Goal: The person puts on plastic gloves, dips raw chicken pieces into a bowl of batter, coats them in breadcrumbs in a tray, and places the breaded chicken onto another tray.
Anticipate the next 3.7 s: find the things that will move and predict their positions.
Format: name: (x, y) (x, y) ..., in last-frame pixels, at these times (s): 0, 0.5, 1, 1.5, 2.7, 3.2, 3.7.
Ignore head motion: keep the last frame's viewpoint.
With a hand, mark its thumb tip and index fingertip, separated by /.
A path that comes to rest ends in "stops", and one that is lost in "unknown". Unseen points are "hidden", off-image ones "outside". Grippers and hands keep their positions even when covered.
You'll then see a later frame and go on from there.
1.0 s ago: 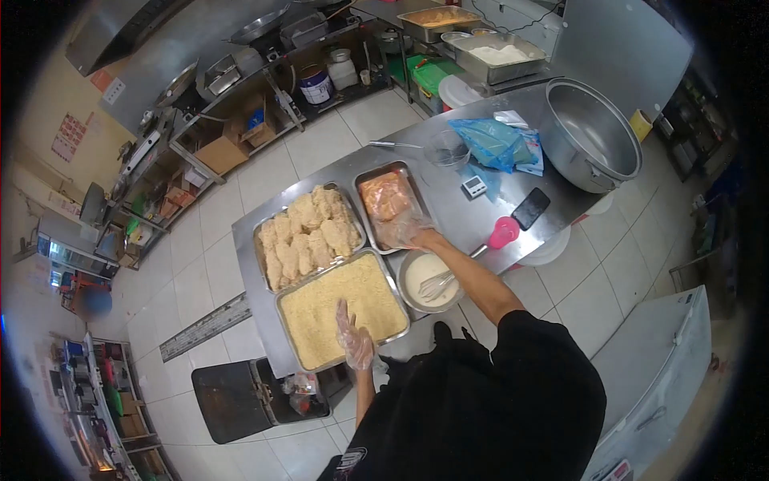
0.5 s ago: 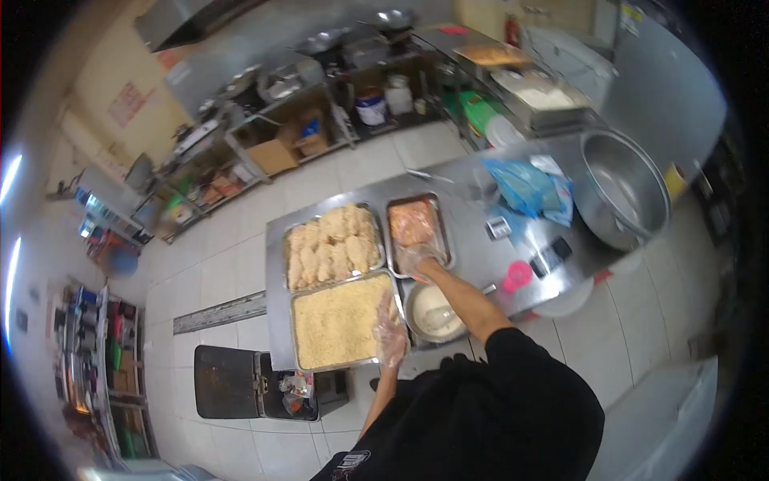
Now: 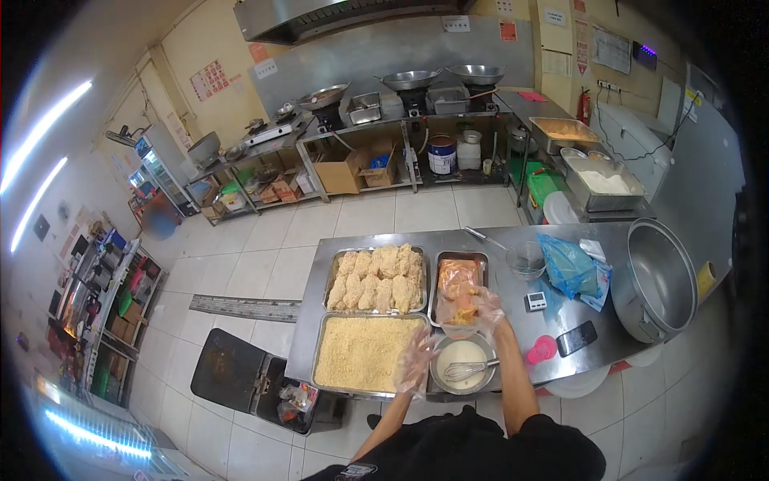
raw chicken piece: (464, 308) (463, 351) (458, 348) (470, 349) (441, 343) (362, 347) hidden
clear plastic sheet: (459, 315) (462, 358) (458, 350) (469, 310) stops
left hand: (418, 345)/(424, 328) (451, 349)/(447, 339) (451, 347)/(445, 339) (454, 327)/(454, 307) (365, 372)/(366, 354) (341, 375)/(341, 367) (363, 365)/(363, 351)
right hand: (467, 301)/(466, 290) (468, 342)/(470, 333) (469, 343)/(475, 337) (466, 347)/(475, 345) (436, 346)/(448, 341) (388, 363)/(394, 352) (388, 364)/(394, 355)

